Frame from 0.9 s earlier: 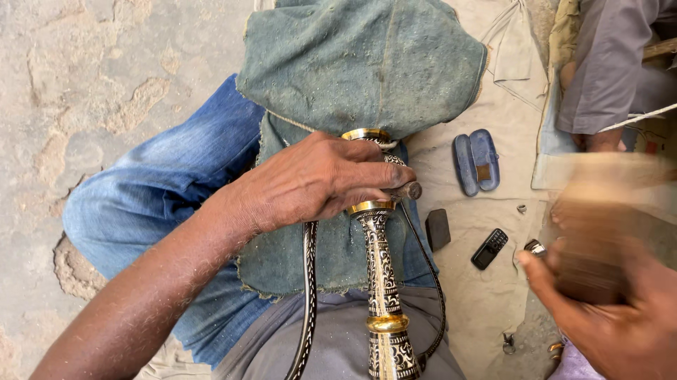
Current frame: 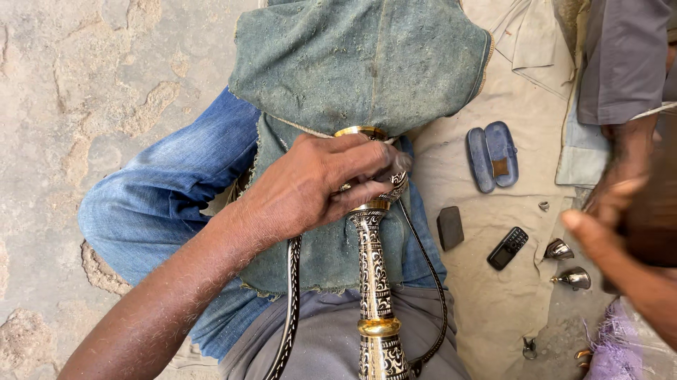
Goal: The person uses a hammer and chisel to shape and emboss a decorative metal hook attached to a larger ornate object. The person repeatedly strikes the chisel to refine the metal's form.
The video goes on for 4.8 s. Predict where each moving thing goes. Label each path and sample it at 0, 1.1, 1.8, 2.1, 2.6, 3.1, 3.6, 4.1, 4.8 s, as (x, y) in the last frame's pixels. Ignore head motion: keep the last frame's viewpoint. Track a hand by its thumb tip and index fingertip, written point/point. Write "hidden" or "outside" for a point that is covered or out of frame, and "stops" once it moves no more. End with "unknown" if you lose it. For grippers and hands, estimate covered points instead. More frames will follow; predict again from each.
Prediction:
wooden mallet stick: (651, 211) (569, 177) (422, 167) (360, 177) (355, 206) (372, 220) (382, 220) (373, 212) (493, 215)
small metal chisel: (391, 169) (137, 156) (135, 257) (135, 330) (210, 318) (227, 315) (224, 310) outside (144, 244)
left hand: (387, 192)/(387, 167) (161, 157)/(154, 156) (111, 243)/(147, 249) (100, 321)/(135, 326) (184, 304)/(213, 317) (198, 301)/(224, 311) (195, 301)/(225, 308) outside/(118, 379) (195, 239)/(200, 223)
right hand: (580, 228)/(602, 229) (489, 254)/(500, 230) (385, 286)/(395, 228) (319, 330)/(326, 241) (305, 344)/(319, 262) (310, 331)/(319, 271) (315, 315)/(320, 265) (321, 308)/(322, 248) (470, 274)/(443, 222)

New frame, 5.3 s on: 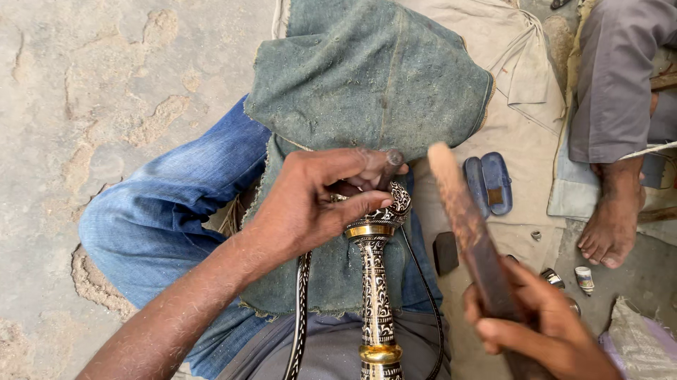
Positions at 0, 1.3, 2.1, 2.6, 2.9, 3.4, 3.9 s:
wooden mallet stick: (481, 259) (536, 122) (500, 130) (545, 120) (498, 165) (495, 172) (499, 176)
left hand: (385, 202)/(394, 170) (391, 201)/(364, 189) stops
right hand: (481, 322)/(475, 270) (602, 201)/(600, 170) (594, 199)/(576, 150) (580, 205)/(558, 171) (570, 192)/(550, 145) (582, 211)/(552, 173) (573, 214)/(549, 174)

